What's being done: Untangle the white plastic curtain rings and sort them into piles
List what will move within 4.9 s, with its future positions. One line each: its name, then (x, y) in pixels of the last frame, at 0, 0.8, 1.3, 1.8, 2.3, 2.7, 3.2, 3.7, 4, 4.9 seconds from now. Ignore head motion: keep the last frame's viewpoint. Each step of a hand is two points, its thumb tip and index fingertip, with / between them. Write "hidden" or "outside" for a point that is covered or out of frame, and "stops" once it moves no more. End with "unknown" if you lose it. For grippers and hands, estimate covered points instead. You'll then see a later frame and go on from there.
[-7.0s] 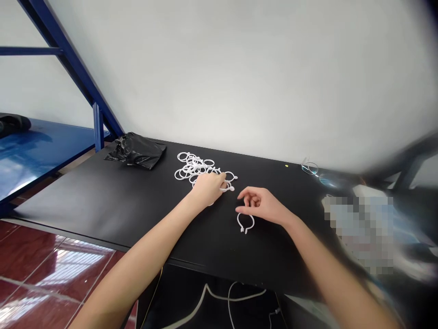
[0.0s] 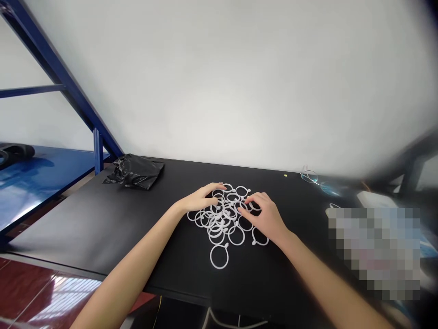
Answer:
white plastic curtain ring: (246, 222) (246, 222) (246, 222) (246, 222) (246, 222) (246, 222) (246, 222) (246, 222) (246, 222) (261, 193)
pile of white curtain rings: (221, 218) (220, 220) (207, 214) stops
bunch of white curtain rings: hidden (254, 198) (248, 197) (249, 204) (251, 203) (240, 182) (248, 189) (248, 192) (241, 197) (238, 199)
small bunch of white curtain rings: hidden hidden (225, 188) (227, 186) (239, 200) (239, 194) (224, 184) (235, 194) hidden hidden
left hand: (216, 201)/(227, 189) (221, 201)/(229, 193) (218, 192)/(228, 190) (228, 188)/(226, 192) (237, 201)/(235, 206) (240, 195)/(237, 201) (232, 185)/(234, 190) (239, 192)/(249, 195) (231, 188)/(251, 194) (232, 188)/(254, 195)
right hand: (242, 206)/(246, 203) (254, 203)/(256, 199) (253, 203)/(247, 202) (254, 210)/(255, 210) (255, 208)/(261, 214) (242, 185)/(245, 188) (245, 190)/(244, 198) (246, 200)/(244, 195) (250, 200)/(247, 198) (259, 194)/(259, 197)

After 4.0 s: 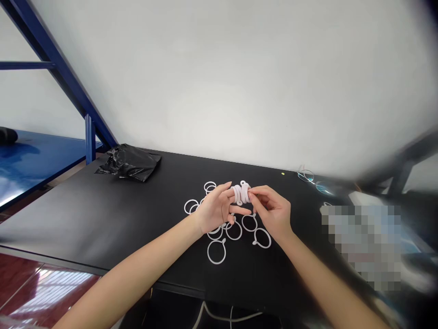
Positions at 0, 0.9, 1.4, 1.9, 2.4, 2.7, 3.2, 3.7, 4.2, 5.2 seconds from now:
white plastic curtain ring: (249, 223) (261, 190) (248, 193) (244, 189) hidden hidden hidden hidden hidden hidden
bunch of white curtain rings: (242, 193) (238, 194) (236, 195) (237, 191) (240, 195) (245, 197) (248, 198) (236, 203) (235, 209) (233, 212)
left hand: (231, 183)/(251, 190) (233, 183)/(255, 191) (233, 183)/(252, 192) (232, 187)/(252, 188) (239, 211)/(257, 209) (246, 208)/(261, 206) (240, 202)/(238, 185) (247, 205)/(249, 191) (247, 212)/(246, 180) (248, 212)/(251, 190)
right hand: (250, 196)/(248, 194) (259, 190)/(258, 194) (255, 190)/(253, 196) (246, 198)/(254, 192) (238, 207)/(247, 189) (242, 202)/(247, 189) (243, 208)/(249, 191) (246, 201)/(239, 179) (239, 208)/(238, 192) (234, 231)/(226, 201)

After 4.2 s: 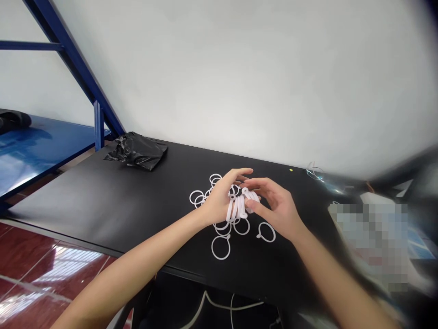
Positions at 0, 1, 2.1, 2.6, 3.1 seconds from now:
left hand: (255, 206)/(255, 173) (256, 205)/(261, 183) (253, 201)/(258, 190) (248, 199)/(254, 193) (247, 195)/(249, 185)
right hand: (247, 201)/(246, 185) (241, 223)/(233, 193) (249, 214)/(250, 201) (234, 225)/(235, 211) (251, 203)/(251, 193)

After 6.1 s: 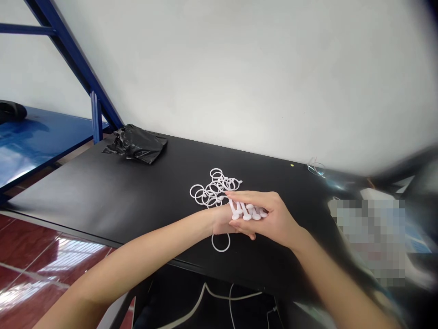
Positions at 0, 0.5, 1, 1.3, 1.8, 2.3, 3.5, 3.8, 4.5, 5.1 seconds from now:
bunch of white curtain rings: (249, 212) (251, 215) (246, 188) (242, 194) (245, 200) (250, 199) (251, 201) (250, 205) (252, 199) (259, 200)
left hand: (262, 229)/(260, 221) (260, 230)/(248, 226) (258, 191)/(257, 198) (259, 197)/(252, 207) (262, 204)/(259, 209) (250, 202)/(248, 201) (248, 204)/(259, 195) (244, 206)/(260, 197) (244, 201)/(244, 202) (255, 198)/(254, 206)
right hand: (232, 225)/(226, 199) (238, 214)/(234, 204) (248, 197)/(256, 184) (237, 214)/(252, 169) (233, 223)/(235, 182) (241, 215)/(241, 176) (257, 206)/(246, 209) (252, 195)/(247, 216) (250, 204)/(252, 216) (262, 205)/(267, 230)

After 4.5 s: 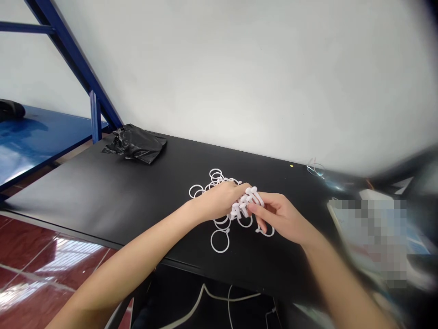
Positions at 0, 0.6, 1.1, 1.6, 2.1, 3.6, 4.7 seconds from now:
pile of white curtain rings: (213, 186) (213, 186) (213, 186) (213, 186) (213, 186) (213, 186) (244, 204)
bunch of white curtain rings: (251, 199) (258, 201) (254, 184) (273, 174) (205, 154) (201, 163) (201, 163)
small bunch of white curtain rings: hidden (235, 206) (233, 200) (234, 196) (224, 222) (236, 186) (180, 174)
left hand: (244, 201)/(244, 203) (255, 199)/(254, 207) (260, 196)/(260, 196) (252, 189)/(256, 187) (258, 246)/(258, 261) (237, 185)/(230, 195) (181, 164)/(177, 163)
right hand: (249, 205)/(251, 217) (261, 206)/(266, 231) (258, 181)/(265, 204) (268, 175)/(273, 186) (201, 157)/(205, 165) (241, 188)/(242, 206) (251, 181)/(245, 172)

